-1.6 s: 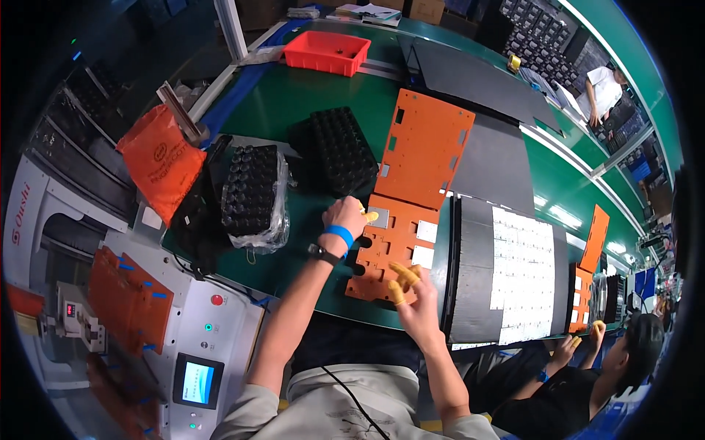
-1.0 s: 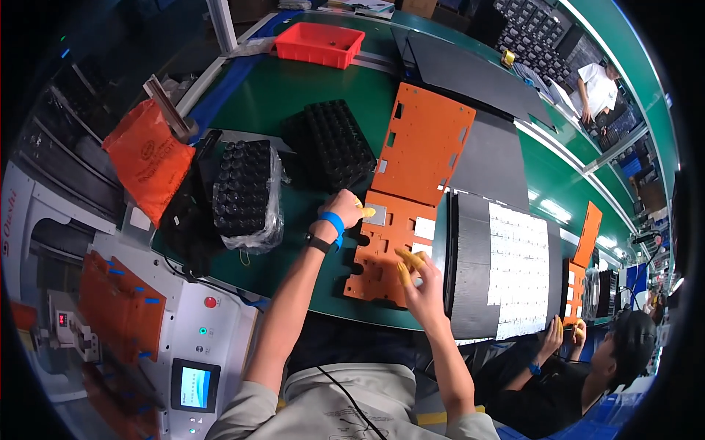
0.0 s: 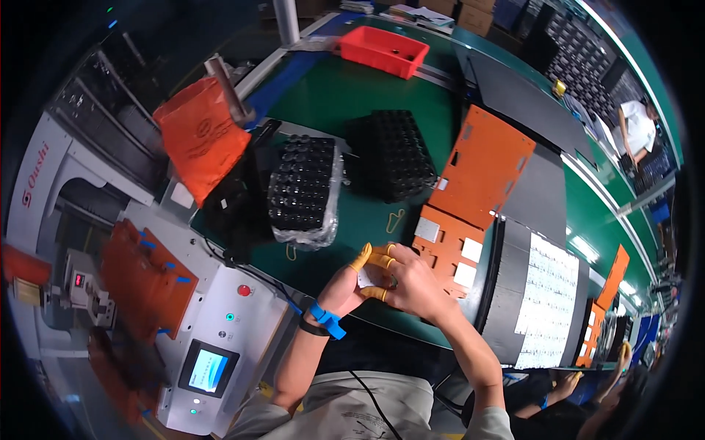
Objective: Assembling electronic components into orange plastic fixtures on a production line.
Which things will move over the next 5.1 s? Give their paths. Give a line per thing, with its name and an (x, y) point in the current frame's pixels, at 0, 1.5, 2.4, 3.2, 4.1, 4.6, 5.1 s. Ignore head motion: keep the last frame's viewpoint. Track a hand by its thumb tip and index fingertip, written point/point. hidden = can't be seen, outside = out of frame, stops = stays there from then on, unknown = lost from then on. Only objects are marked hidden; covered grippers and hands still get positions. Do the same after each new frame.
small white circuit board: (367, 279) (305, 276) (301, 299) (391, 302) (320, 286) (309, 301) (307, 290)
small black round lens: hidden hidden (317, 297) (448, 293) hidden hidden hidden
small black round lens: hidden hidden hidden hidden hidden (304, 193) (320, 283)
left hand: (361, 243)/(386, 252) (319, 281)/(317, 257) (333, 313)/(296, 275) (406, 299)/(412, 289) (310, 271)/(339, 264) (310, 295)/(316, 274) (305, 303)/(305, 266)
right hand: (376, 291)/(376, 266) (296, 208)/(306, 198) (329, 306)/(321, 284) (450, 299)/(456, 287) (408, 266)/(418, 265) (297, 198)/(308, 189) (327, 291)/(326, 275)

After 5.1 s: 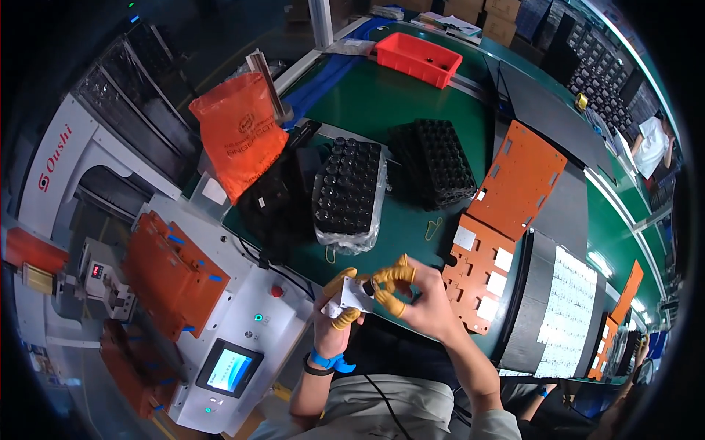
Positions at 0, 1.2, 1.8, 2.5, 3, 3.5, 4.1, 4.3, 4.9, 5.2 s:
small white circuit board: (356, 295) (429, 278) (447, 257) (456, 262) stops
small white circuit board: hidden hidden hidden (419, 284) (359, 285) (351, 289) (369, 304) (379, 299) (392, 303) (392, 299)
small black round lens: hidden hidden hidden hidden hidden (351, 182) (380, 301) (390, 298) (401, 302) (397, 301)
left hand: (353, 308)/(351, 270) (437, 288)/(425, 262) (441, 251)/(428, 252) (413, 254)/(432, 269) (351, 287)/(366, 274) (350, 295)/(358, 277) (393, 322)/(364, 281) (395, 307)/(370, 281) (401, 305)/(383, 287) (405, 311)/(384, 279)
right hand: (377, 296)/(377, 280) (440, 284)/(451, 272) (483, 297)/(487, 282) (420, 300)/(435, 269) (366, 284)/(356, 247) (347, 185)/(356, 175) (389, 312)/(387, 291) (398, 308)/(399, 291) (408, 309)/(407, 294) (405, 322)/(405, 290)

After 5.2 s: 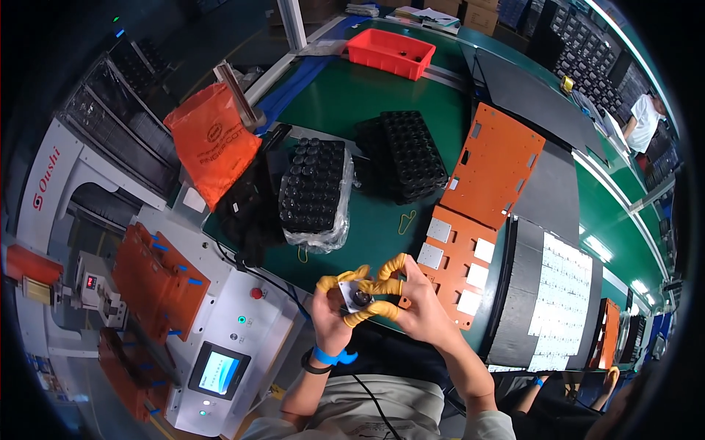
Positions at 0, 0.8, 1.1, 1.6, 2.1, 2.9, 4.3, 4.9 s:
orange hinged fixture: (476, 211) (476, 211) (476, 211) (475, 216) (452, 263) (471, 263) (126, 289) (129, 296)
orange hinged fixture: (152, 278) (152, 278) (152, 278) (152, 278) (152, 278) (152, 278) (150, 404) (164, 403)
small white circuit board: (355, 296) (408, 284) (420, 284) (422, 282) hidden hidden hidden hidden
left hand: (371, 307)/(351, 275) (402, 281)/(395, 275) (413, 279)/(402, 278) (416, 290)/(396, 285) (406, 310)/(396, 291) (179, 289)/(208, 289) outside/(162, 432) outside/(175, 433)
right hand: (368, 318)/(367, 286) (428, 300)/(435, 280) (459, 304)/(465, 285) (518, 161)/(518, 161) (449, 324)/(469, 295) (496, 308)/(490, 286) (150, 277)/(146, 274) (151, 281)/(153, 280)

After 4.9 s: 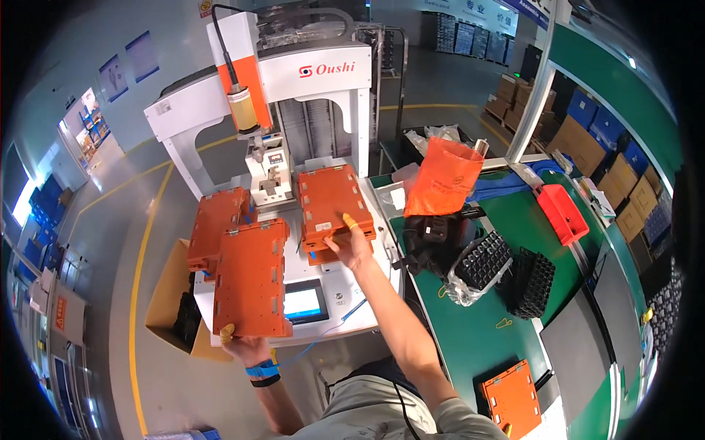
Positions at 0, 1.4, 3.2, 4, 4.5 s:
orange hinged fixture: (334, 205) (329, 183) stops
orange hinged fixture: (252, 279) (467, 312) outside hidden hidden
orange hinged fixture: (512, 400) (512, 400) outside (502, 288) (476, 284)
left hand: (230, 323)/(226, 302) (414, 305)/(433, 293) (541, 428)/(542, 437) (475, 311)/(480, 304) (444, 280)/(452, 273)
right hand: (345, 212)/(337, 211) (425, 350)/(426, 345) outside (501, 312)/(497, 301) (446, 337)/(468, 320)

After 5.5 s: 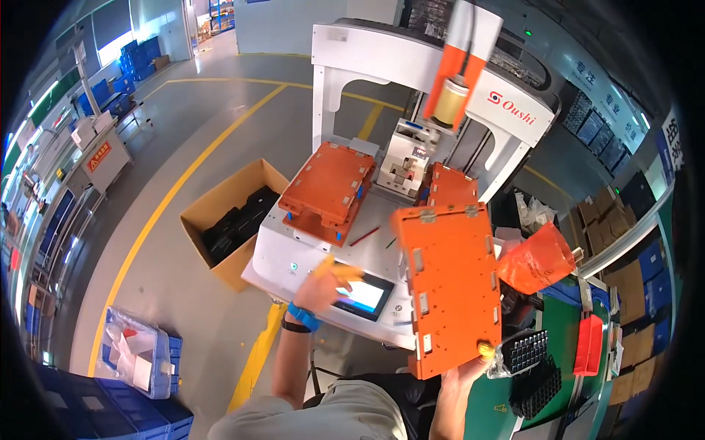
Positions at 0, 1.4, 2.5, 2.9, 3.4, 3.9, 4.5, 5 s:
orange hinged fixture: (449, 286) (454, 241) (334, 183) (334, 181) (330, 182) (337, 186) stops
orange hinged fixture: (327, 184) (273, 236) (241, 278) (244, 285) (242, 282) (293, 261) (499, 420) outside
left hand: (327, 259)/(355, 263) (253, 275)/(256, 252) (229, 320)/(229, 294) (231, 324)/(232, 299) (223, 321)/(228, 299) (270, 315)/(273, 287) (452, 430)/(464, 421) (346, 289)/(335, 274)
right hand: (480, 344)/(479, 314) (499, 301)/(480, 265) (333, 185)/(320, 190) (325, 184)/(311, 191) (311, 197)/(303, 204) (333, 312)/(341, 281) outside outside

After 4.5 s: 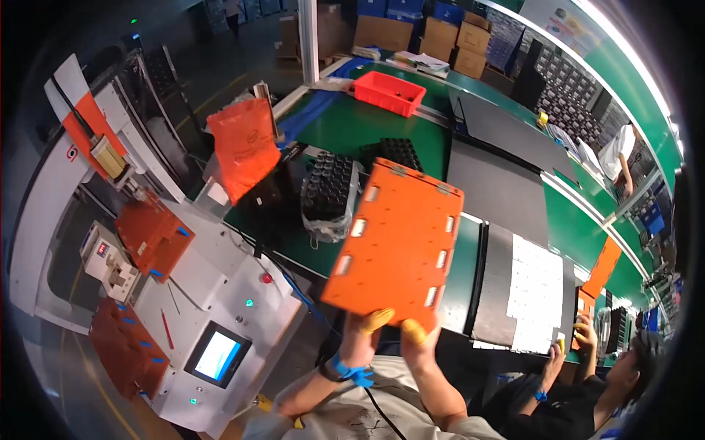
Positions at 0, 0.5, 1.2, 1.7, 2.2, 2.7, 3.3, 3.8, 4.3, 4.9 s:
orange hinged fixture: (397, 244) (464, 253) (450, 253) (444, 258) (442, 261) (437, 257) (435, 257) (436, 259) (440, 257) (452, 226)
left hand: (380, 314)/(375, 294) (213, 363)/(198, 370) (195, 383)/(191, 401) (192, 386)/(187, 405) (374, 287)/(371, 264) (401, 291)/(394, 271) (396, 292)/(390, 272) (395, 292)/(389, 274) (397, 292)/(389, 276) (399, 271)/(399, 253)
right hand: (404, 322)/(405, 303) (475, 285)/(465, 274) (456, 283)/(451, 271) (453, 290)/(451, 275) (463, 299)/(459, 291) (439, 299)/(438, 302) (420, 297)/(427, 276) (421, 298)/(427, 277) (453, 266)/(456, 251) (499, 185)/(504, 182)

